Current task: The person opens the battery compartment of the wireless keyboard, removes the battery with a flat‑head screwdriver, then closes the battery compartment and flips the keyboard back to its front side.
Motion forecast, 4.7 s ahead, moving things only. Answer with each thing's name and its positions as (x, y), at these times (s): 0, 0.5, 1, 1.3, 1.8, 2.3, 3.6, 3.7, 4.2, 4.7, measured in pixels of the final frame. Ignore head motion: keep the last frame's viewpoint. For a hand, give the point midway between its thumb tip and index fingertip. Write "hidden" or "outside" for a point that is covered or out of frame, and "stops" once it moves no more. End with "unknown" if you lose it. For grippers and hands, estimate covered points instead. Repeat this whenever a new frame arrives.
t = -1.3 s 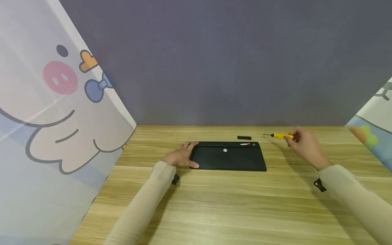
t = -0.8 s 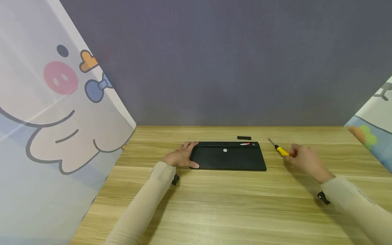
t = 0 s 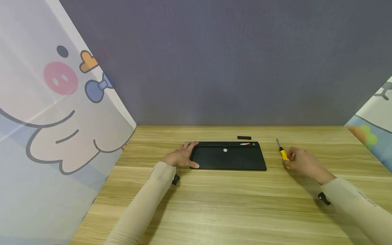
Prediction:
yellow-handled screwdriver: (283, 153) (284, 153) (280, 143) stops
right hand: (290, 164) (289, 159) (263, 154) (260, 155) stops

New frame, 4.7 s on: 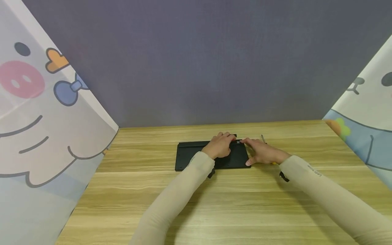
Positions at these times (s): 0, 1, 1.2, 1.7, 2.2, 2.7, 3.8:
red and white battery: hidden (233, 141) (234, 140) (219, 130) (192, 128) (186, 134) hidden
left hand: (235, 145) (234, 145) (236, 142) (222, 133) (193, 129) (186, 132) unknown

